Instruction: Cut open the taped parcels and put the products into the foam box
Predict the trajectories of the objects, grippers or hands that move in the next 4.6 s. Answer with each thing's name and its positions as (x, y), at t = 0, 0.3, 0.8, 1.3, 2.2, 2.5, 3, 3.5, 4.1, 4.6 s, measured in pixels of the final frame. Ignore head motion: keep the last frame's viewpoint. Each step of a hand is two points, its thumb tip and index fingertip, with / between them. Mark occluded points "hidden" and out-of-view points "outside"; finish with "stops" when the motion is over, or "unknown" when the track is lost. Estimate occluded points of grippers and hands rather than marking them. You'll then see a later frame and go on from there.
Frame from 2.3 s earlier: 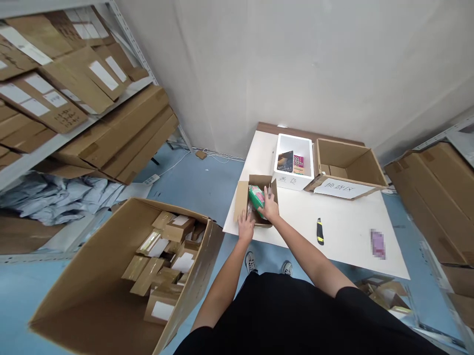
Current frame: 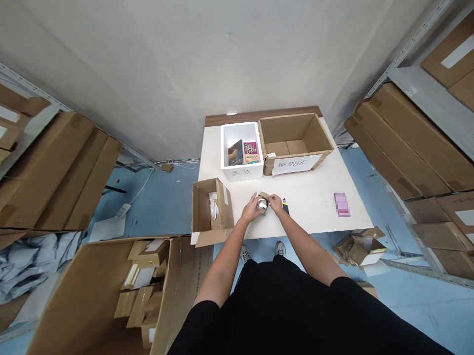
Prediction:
green product box: (262, 206) (264, 207) (263, 209) (264, 209) (267, 216) stops
light blue tumbler: (262, 204) (264, 204) (263, 205) (271, 189) (264, 178) (264, 176) (269, 173) (268, 175) (267, 179) (271, 178)
left hand: (262, 213)/(263, 198) (265, 211)/(265, 197) (266, 213)/(265, 200) (268, 215)/(260, 195) (270, 175)/(248, 143) (269, 169)/(248, 142) (277, 168)/(255, 139) (274, 168)/(253, 142) (273, 172)/(253, 145) (274, 175)/(252, 149)
right hand: (267, 196)/(268, 199) (268, 200)/(268, 199) (262, 211)/(265, 203) (272, 187)/(280, 181) (262, 202)/(274, 165) (269, 195)/(275, 164) (265, 196)/(283, 161) (267, 197)/(280, 163) (265, 199)/(280, 166) (263, 199)/(283, 168)

